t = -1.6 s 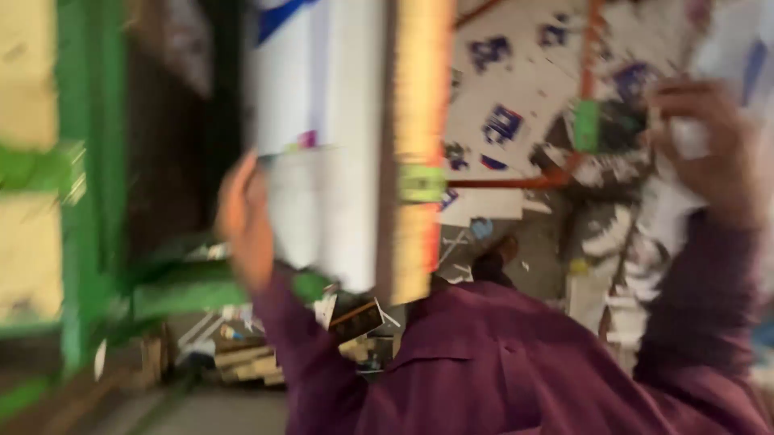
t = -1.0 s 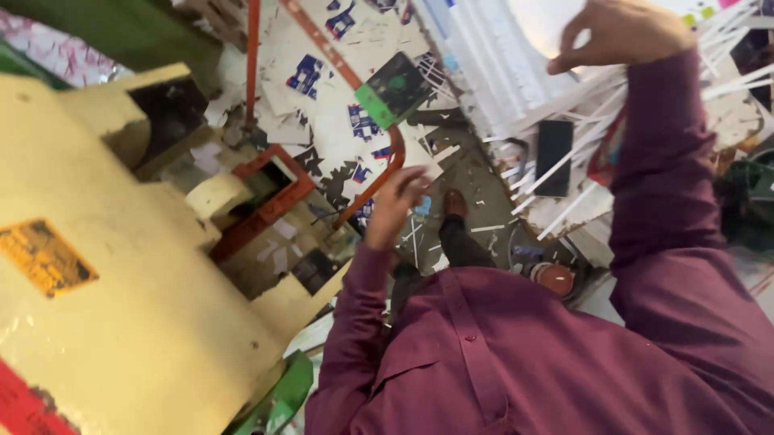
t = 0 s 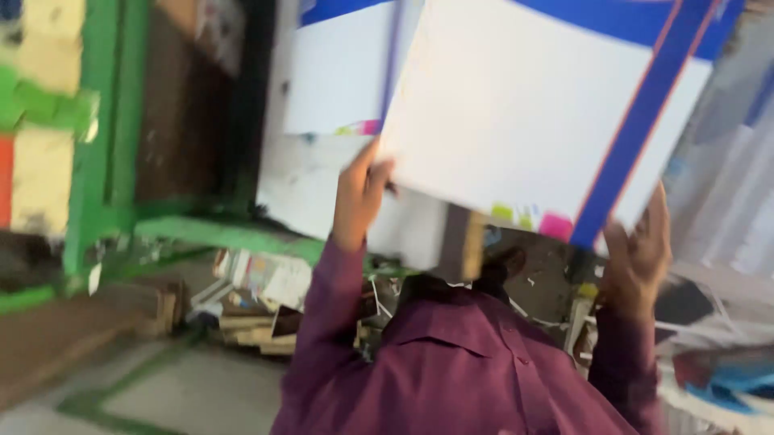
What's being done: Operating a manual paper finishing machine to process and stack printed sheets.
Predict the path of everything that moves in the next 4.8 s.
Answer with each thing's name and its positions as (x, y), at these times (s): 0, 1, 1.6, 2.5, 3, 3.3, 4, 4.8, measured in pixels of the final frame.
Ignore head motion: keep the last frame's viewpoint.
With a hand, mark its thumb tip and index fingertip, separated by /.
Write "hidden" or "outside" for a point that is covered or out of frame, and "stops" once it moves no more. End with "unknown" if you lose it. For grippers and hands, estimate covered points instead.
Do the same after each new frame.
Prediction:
white and blue printed sheet: (550, 109) hidden hidden (325, 89) hidden hidden hidden hidden
white and blue printed sheet: hidden outside outside (454, 102) (345, 75) hidden hidden (357, 119)
white and blue printed sheet: hidden hidden hidden hidden hidden outside outside (530, 130)
left hand: (390, 163)/(387, 133) (404, 261)/(414, 247) outside (355, 136)/(345, 116) (283, 140)/(280, 128) (360, 265)/(373, 258) outside (400, 190)/(402, 163)

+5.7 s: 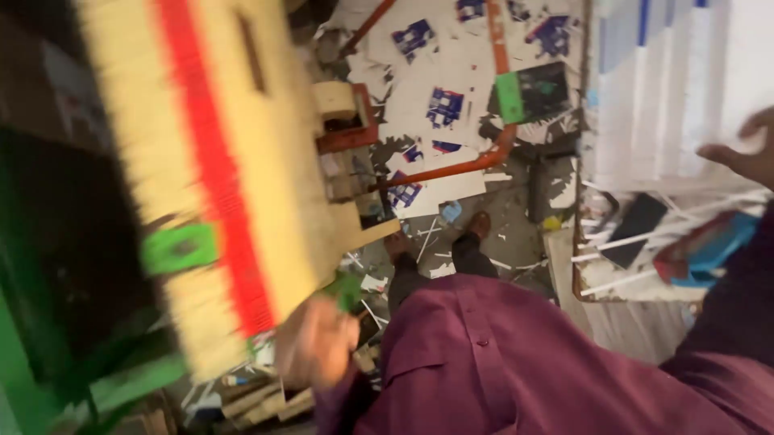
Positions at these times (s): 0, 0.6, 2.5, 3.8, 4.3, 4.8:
white and blue printed sheet: (752, 60) outside hidden (285, 164) hidden hidden
white and blue printed sheet: hidden hidden outside (490, 135) (287, 143) hidden
left hand: (321, 312)/(332, 303) outside (367, 286)/(381, 278) (364, 229)/(346, 198) (250, 216)/(244, 200) (442, 324)/(451, 308)
right hand: (701, 156)/(741, 151) (767, 163)/outside unknown

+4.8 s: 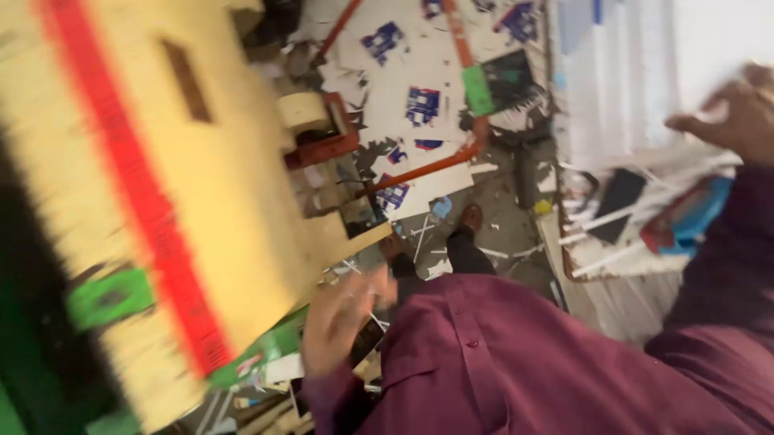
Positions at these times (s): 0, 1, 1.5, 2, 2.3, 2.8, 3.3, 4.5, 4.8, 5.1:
stack of printed sheets: (665, 73) outside outside outside outside outside stops
white and blue printed sheet: hidden hidden hidden hidden hidden outside (723, 30) (160, 170) stops
left hand: (371, 296)/(377, 279) (708, 148)/(697, 145) (674, 109)/(665, 113) (666, 95)/(633, 120) (639, 99)/(625, 105) (603, 98)/(612, 93) (544, 82)/(551, 78) (237, 347)/(230, 330) (406, 282)/(414, 263) (586, 153)/(592, 147)
right hand: (677, 127)/(715, 117) (661, 117)/(686, 100) unknown

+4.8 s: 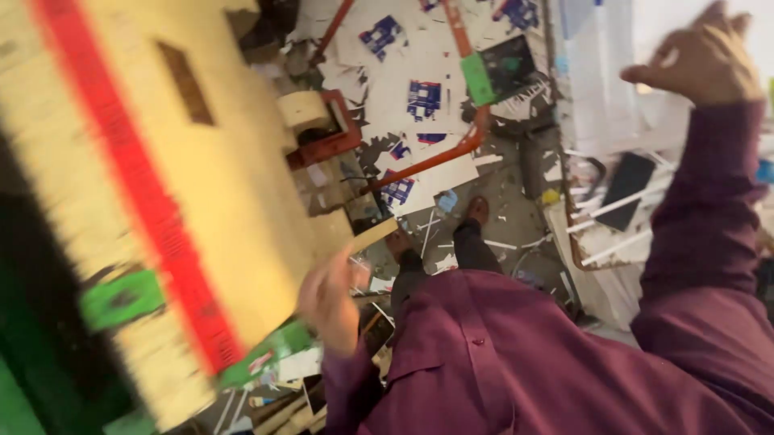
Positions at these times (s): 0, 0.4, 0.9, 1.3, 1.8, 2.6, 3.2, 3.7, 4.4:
white and blue printed sheet: (708, 48) (764, 32) (652, 30) (387, 160) (224, 168) hidden hidden (202, 196) hidden
white and blue printed sheet: hidden hidden hidden hidden hidden (705, 27) (701, 22) (408, 126) (213, 188)
left hand: (344, 271)/(355, 254) (532, 140)/(541, 134) (480, 102)/(494, 94) (312, 249)/(297, 216) (213, 242)/(202, 231) (433, 195)/(441, 186) (543, 89)/(562, 93) (302, 256)/(287, 227) (198, 278)/(189, 271)
right hand: (625, 82)/(663, 63) (635, 60)/(653, 49) (682, 127)/(730, 104) (530, 195)/(554, 143) (316, 172)/(302, 142) (630, 93)/(664, 82) (744, 114)/outside (525, 182)/(525, 130) (375, 135)/(360, 122)

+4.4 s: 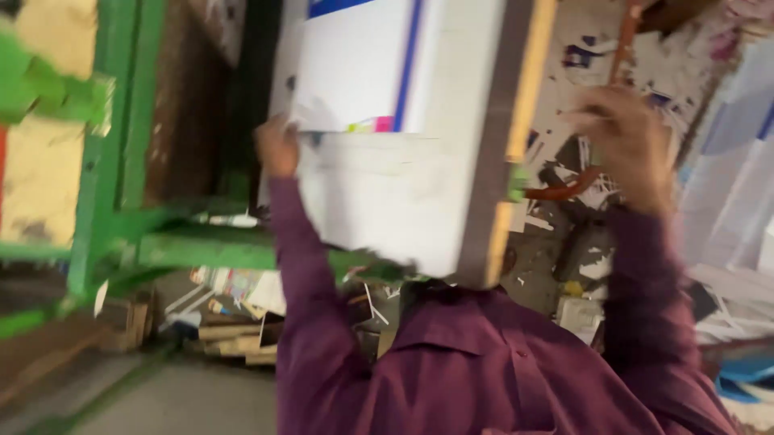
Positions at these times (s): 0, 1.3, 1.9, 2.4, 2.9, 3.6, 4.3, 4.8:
white and blue printed sheet: hidden outside (513, 87) (357, 63) hidden hidden (344, 101) hidden
white and blue printed sheet: hidden hidden hidden hidden outside outside (486, 114) (393, 77)
left hand: (293, 130)/(289, 120) (668, 185)/(681, 181) (391, 122)/(385, 100) (286, 128)/(278, 116) (531, 205)/(541, 199) outside (369, 136)/(367, 121) (317, 133)/(316, 125)
right hand: (582, 121)/(580, 102) outside (585, 167)/(613, 118) (533, 118)/(535, 79) outside outside (557, 173)/(576, 125) (590, 153)/(595, 127)

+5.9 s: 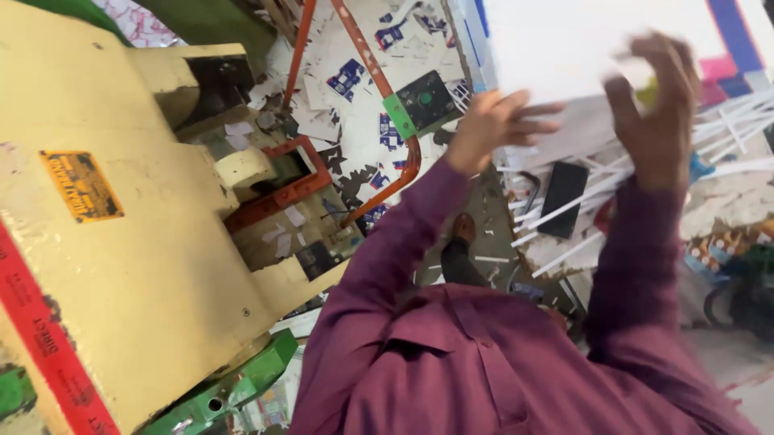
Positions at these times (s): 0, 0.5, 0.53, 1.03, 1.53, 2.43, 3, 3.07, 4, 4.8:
white and blue printed sheet: (611, 42) (261, 209) (234, 228) (153, 231) hidden hidden (112, 269) (112, 269) hidden hidden
white and blue printed sheet: hidden (479, 77) (479, 77) (479, 77) (479, 77) (597, 60) (244, 225) (224, 216) hidden hidden
white and blue printed sheet: hidden hidden hidden hidden hidden hidden hidden hidden (585, 51) (649, 61)
left hand: (519, 91)/(532, 106) (265, 292)/(257, 262) (248, 297)/(237, 270) (181, 265)/(168, 256) (222, 397)/(224, 399) (499, 109)/(515, 117) (216, 313)/(198, 287) (188, 292)/(175, 271) (185, 427)/(205, 408) (575, 93)/(585, 106)
right hand: (621, 85)/(631, 60) (478, 230)/(485, 190) (458, 226)/(462, 185) (275, 202)/(262, 179) unknown

